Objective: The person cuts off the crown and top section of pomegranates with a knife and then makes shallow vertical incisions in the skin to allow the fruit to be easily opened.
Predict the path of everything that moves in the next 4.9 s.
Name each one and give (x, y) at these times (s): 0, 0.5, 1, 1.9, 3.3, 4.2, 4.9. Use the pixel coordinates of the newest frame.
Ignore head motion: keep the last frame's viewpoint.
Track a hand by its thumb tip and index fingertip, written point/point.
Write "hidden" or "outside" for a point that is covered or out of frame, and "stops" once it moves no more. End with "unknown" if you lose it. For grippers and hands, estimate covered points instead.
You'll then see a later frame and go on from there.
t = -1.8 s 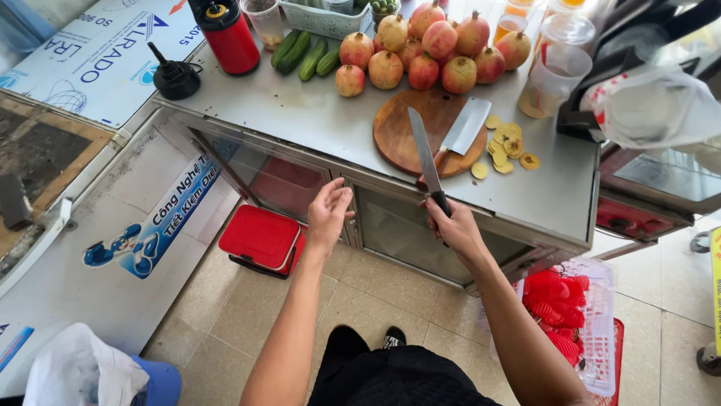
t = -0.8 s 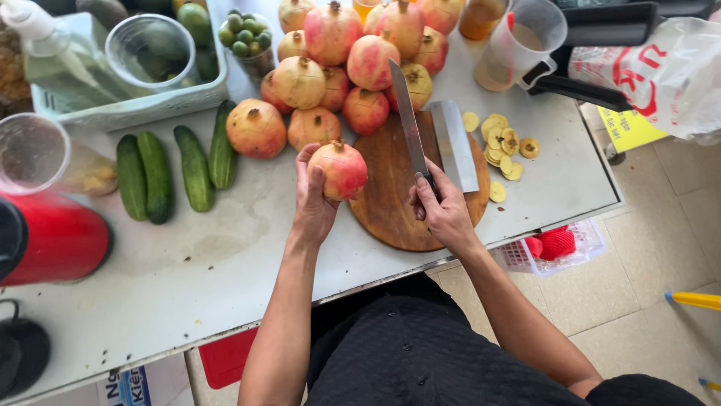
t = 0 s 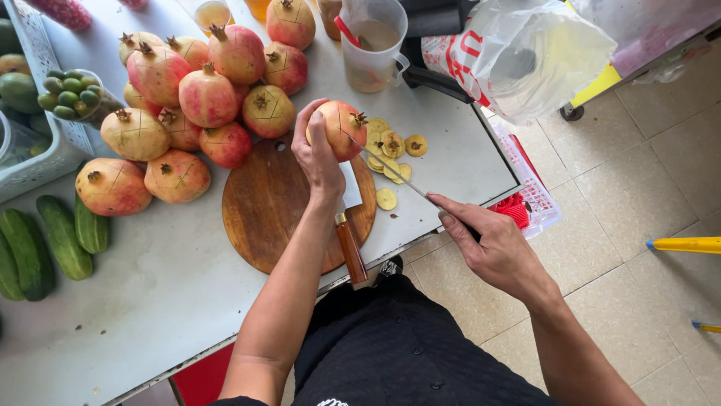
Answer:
long knife with black handle: (415, 189) (427, 154) (470, 151) (492, 140) (434, 83) (374, 106) (377, 107)
red-orange pomegranate: (338, 130) (377, 94) (406, 85) (418, 103) (325, 115) (338, 76) (340, 71)
left hand: (315, 113)/(327, 101) (355, 83)/(354, 80) (402, 74)/(405, 62) (402, 83)/(415, 81) (343, 156)/(331, 92) (365, 125)/(345, 53) (369, 114)/(342, 48)
right hand: (440, 221)/(430, 195) (447, 194)/(444, 172) (491, 188)/(486, 167) (482, 189)/(495, 173) (423, 130)/(430, 124) (387, 165)/(390, 133) (387, 169)/(396, 134)

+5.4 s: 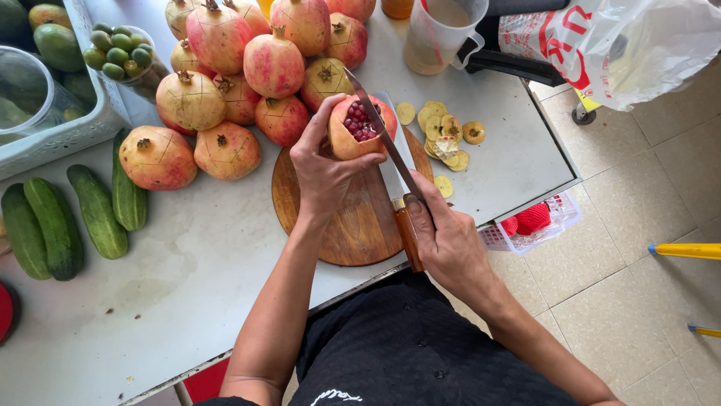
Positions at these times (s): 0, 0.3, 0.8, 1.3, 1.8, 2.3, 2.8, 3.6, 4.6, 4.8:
long knife with black handle: (390, 147) (386, 144) (413, 176) (408, 139) (395, 148) (397, 142) (397, 175) (387, 151) (384, 170) (388, 177)
red-orange pomegranate: (362, 126) (356, 124) (320, 93) (365, 133) (367, 127) (377, 136) (333, 97) (354, 125) (330, 104) (302, 91)
left hand: (386, 155)/(345, 93) (382, 149)/(337, 92) (269, 91)/(302, 68) (389, 177)/(356, 96) (385, 169)/(354, 88) (395, 173)/(365, 100) (335, 121)/(308, 69) (381, 162)/(340, 87) (324, 117)/(306, 78) (263, 99)/(287, 76)
right hand: (410, 204)/(410, 167) (406, 201)/(406, 162) (428, 228)/(425, 192) (427, 191)/(422, 168) (418, 202)/(416, 181) (416, 193)/(417, 172) (421, 221)/(418, 202) (412, 205)/(410, 170) (416, 222)/(413, 190) (419, 226)/(415, 194)

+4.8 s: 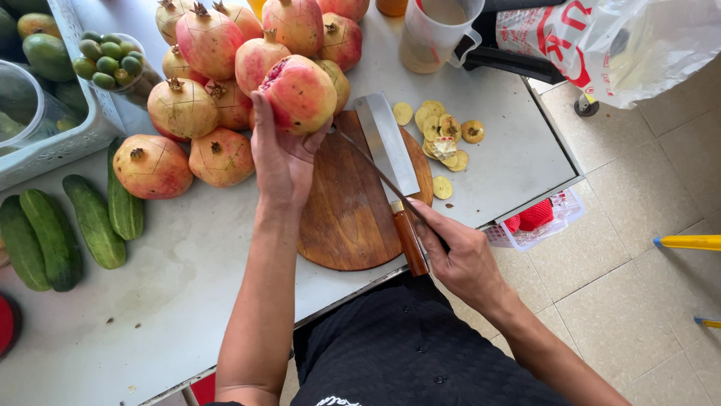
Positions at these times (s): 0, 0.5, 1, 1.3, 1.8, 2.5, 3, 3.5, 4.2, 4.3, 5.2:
long knife with black handle: (385, 180) (398, 157) (393, 160) (392, 159) (390, 178) (407, 164) (398, 164) (398, 164) (394, 192) (400, 183) (272, 212)
red-orange pomegranate: (297, 95) (354, 134) (360, 133) (363, 136) (328, 109) (351, 130) (362, 133) (366, 135) (302, 115) (291, 123) outside
left hand: (257, 104)/(282, 80) (368, 176)/(337, 90) (368, 172)/(343, 94) (371, 174)/(350, 99) (332, 142)/(306, 74) (363, 167)/(334, 88) (378, 172)/(348, 91) (381, 171)/(356, 94) (299, 141)/(286, 82) (309, 160)/(270, 85) (7, 357)/outside
right hand: (417, 230)/(413, 198) (419, 210)/(416, 175) (417, 214)/(415, 179) (417, 209)/(414, 175) (416, 227)/(414, 195) (423, 213)/(422, 179) (418, 215)/(416, 180) (419, 212)/(418, 176) (420, 234)/(417, 201) (419, 230)/(416, 197) (301, 240)/(287, 218)

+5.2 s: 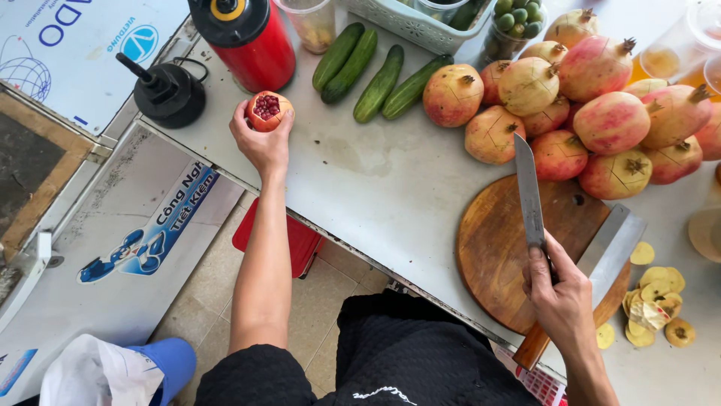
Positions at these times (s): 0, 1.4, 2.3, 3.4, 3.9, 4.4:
long knife with black handle: (532, 212) (641, 259) (684, 338) (691, 368) (669, 344) (714, 365)
red-orange pomegranate: (268, 111) (321, 112) stops
pale yellow pomegranate: (527, 86) (545, 79) (604, 214) (604, 236) (626, 240) (616, 240)
left hand: (288, 112)/(247, 100) (577, 109)/(575, 39) (658, 182)/(672, 215) (681, 219)/(662, 233) (673, 212)/(702, 251) (675, 211)/(674, 248)
right hand: (530, 252)/(532, 226) (613, 308)/(637, 280) outside/(696, 376) outside/(701, 399) outside/(657, 380) outside

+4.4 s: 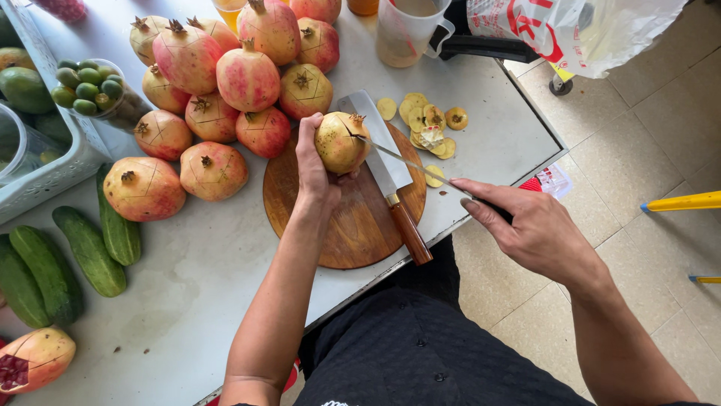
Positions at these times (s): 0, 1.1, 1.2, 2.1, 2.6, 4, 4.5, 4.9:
long knife with black handle: (428, 173) (445, 163) (450, 165) (447, 177) (438, 187) (390, 89) (409, 97) (398, 104)
pale yellow pomegranate: (342, 142) (346, 138) (349, 139) (362, 141) (361, 138) (367, 163) (376, 149) (367, 157)
left hand: (313, 113)/(347, 128) (321, 108)/(350, 123) (324, 109)/(349, 123) (335, 115)/(359, 123) (331, 117)/(364, 119) (340, 140)/(380, 138) (343, 140)/(362, 125) (387, 191)/(362, 124)
right hand: (469, 208)/(456, 183) (484, 192)/(471, 171) (484, 188)/(472, 170) (474, 211)/(466, 187) (472, 221)/(461, 197) (383, 152)/(384, 135) (383, 165)/(391, 137) (386, 171)/(390, 144)

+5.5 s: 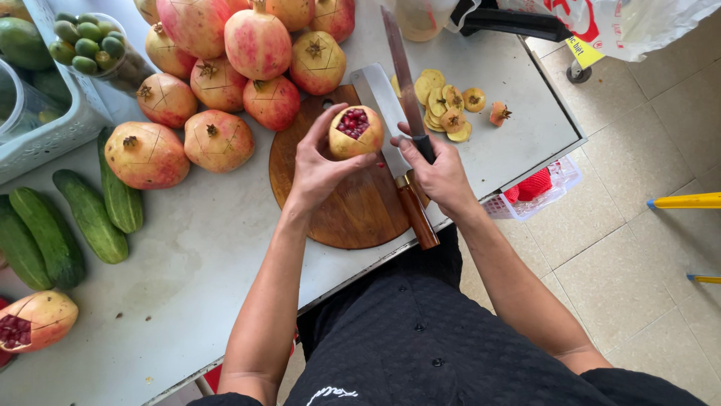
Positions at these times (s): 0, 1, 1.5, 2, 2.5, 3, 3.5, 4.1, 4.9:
long knife with black handle: (408, 96) (400, 121) (370, 134) (373, 133) (372, 128) (373, 145) (401, 152) (379, 132) (373, 143)
pale yellow pomegranate: (356, 133) (325, 147) (346, 120) (348, 118) (347, 116) (326, 98) (303, 83) (348, 114) (331, 104)
left hand: (374, 160)/(349, 105) (340, 173)/(322, 119) (371, 157)/(335, 84) (372, 152)/(338, 82) (373, 147)/(336, 80) (346, 124)/(307, 62) (305, 96)/(290, 56) (377, 156)/(336, 72) (357, 139)/(317, 65)
right hand: (401, 143)/(394, 129) (403, 162)/(397, 149) (397, 191)/(394, 157) (399, 190)/(397, 155) (396, 184)/(395, 147) (403, 202)/(402, 167) (422, 205)/(420, 173) (406, 196)/(404, 159) (405, 204)/(404, 167)

